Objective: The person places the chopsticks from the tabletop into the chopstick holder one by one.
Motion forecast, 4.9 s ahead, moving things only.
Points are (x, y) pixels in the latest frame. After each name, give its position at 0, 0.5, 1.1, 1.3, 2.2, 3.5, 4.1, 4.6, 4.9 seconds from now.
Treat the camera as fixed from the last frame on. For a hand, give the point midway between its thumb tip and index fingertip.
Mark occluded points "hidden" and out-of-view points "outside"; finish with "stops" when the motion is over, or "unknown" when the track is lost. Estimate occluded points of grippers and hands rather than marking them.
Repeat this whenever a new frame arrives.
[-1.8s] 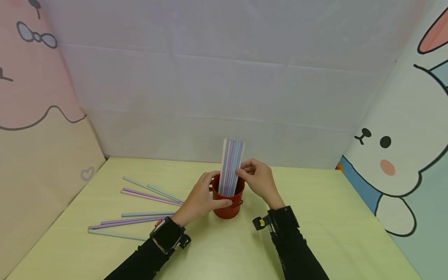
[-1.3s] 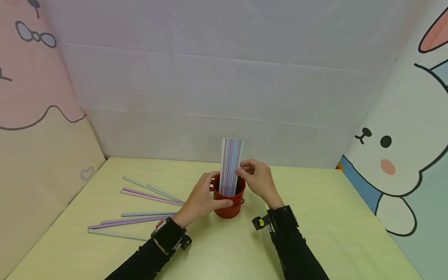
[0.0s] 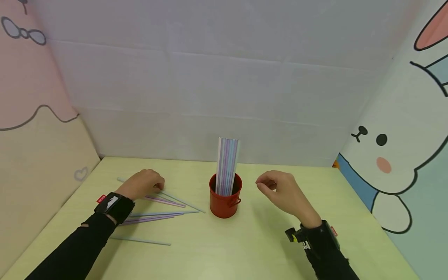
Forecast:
light green chopstick: (174, 198) (173, 194) (190, 204) (210, 202) (242, 189) (248, 156) (239, 166) stops
left hand: (160, 192) (151, 189) (184, 204) (200, 202) (200, 160) (224, 187) unknown
right hand: (256, 186) (254, 186) (214, 203) (214, 204) (232, 190) (248, 152) (238, 166) (237, 168) (238, 165)

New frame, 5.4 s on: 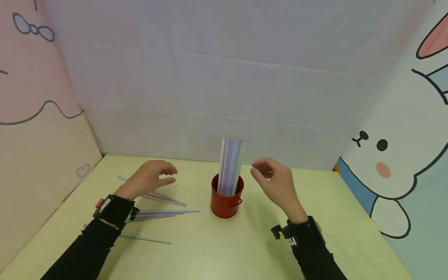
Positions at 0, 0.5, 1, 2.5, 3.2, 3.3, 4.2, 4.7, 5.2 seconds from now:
light green chopstick: (154, 193) (147, 190) (151, 188) (223, 195) (249, 156) (252, 151) (246, 163) (242, 167) (242, 168)
left hand: (175, 179) (136, 186) (138, 186) (217, 194) (214, 172) (219, 178) (227, 187) stops
right hand: (251, 169) (251, 190) (254, 192) (224, 198) (246, 161) (249, 156) (244, 166) (240, 174) (239, 177)

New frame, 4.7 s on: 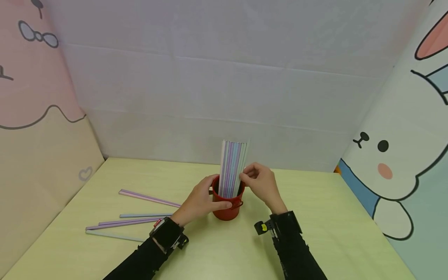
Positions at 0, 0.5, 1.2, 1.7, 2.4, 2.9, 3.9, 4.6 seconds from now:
purple chopstick: (152, 198) (152, 198) (152, 198) (154, 198) (157, 191) (183, 188) (231, 194) (253, 160)
left hand: (228, 189) (228, 189) (181, 187) (143, 195) (140, 193) (159, 189) (211, 186) (217, 178)
right hand: (241, 176) (240, 179) (244, 177) (246, 204) (247, 203) (235, 191) (222, 196) (250, 160)

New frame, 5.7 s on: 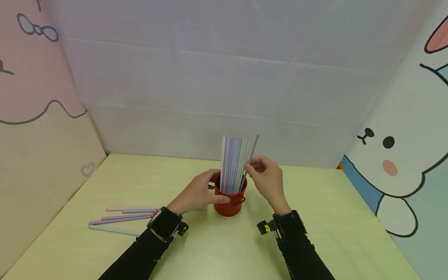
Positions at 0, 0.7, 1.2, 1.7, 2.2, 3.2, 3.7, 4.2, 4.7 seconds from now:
pink chopstick: (141, 209) (141, 209) (141, 209) (141, 209) (146, 207) (203, 197) (245, 198) (256, 183) (252, 153)
left hand: (228, 186) (228, 186) (217, 185) (140, 200) (118, 210) (175, 194) (208, 194) (216, 165) (222, 174)
right hand: (245, 165) (243, 172) (251, 165) (255, 186) (259, 191) (230, 193) (225, 198) (238, 185) (247, 156)

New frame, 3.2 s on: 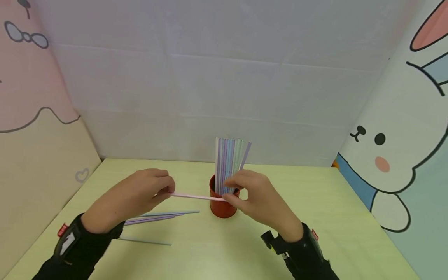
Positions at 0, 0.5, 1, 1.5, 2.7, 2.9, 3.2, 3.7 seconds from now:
pink chopstick: (183, 196) (229, 197) (246, 183) (241, 154) (230, 165) stops
left hand: (169, 197) (202, 196) (209, 167) (217, 176) (224, 187) (224, 187) (225, 187) (219, 186)
right hand: (224, 194) (219, 199) (232, 186) (240, 157) (225, 166) (226, 167) (228, 168) (233, 166)

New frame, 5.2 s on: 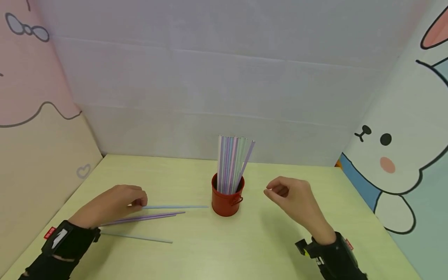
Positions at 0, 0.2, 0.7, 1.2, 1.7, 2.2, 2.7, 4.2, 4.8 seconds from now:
light blue chopstick: (165, 207) (175, 210) (200, 203) (227, 198) (245, 186) (256, 158) (250, 155) (227, 165) (227, 165)
left hand: (141, 209) (151, 210) (194, 204) (211, 199) (207, 162) (220, 177) (226, 185) (205, 189) (127, 217)
right hand: (265, 193) (257, 191) (222, 198) (220, 200) (233, 187) (254, 156) (251, 152) (240, 167) (268, 191)

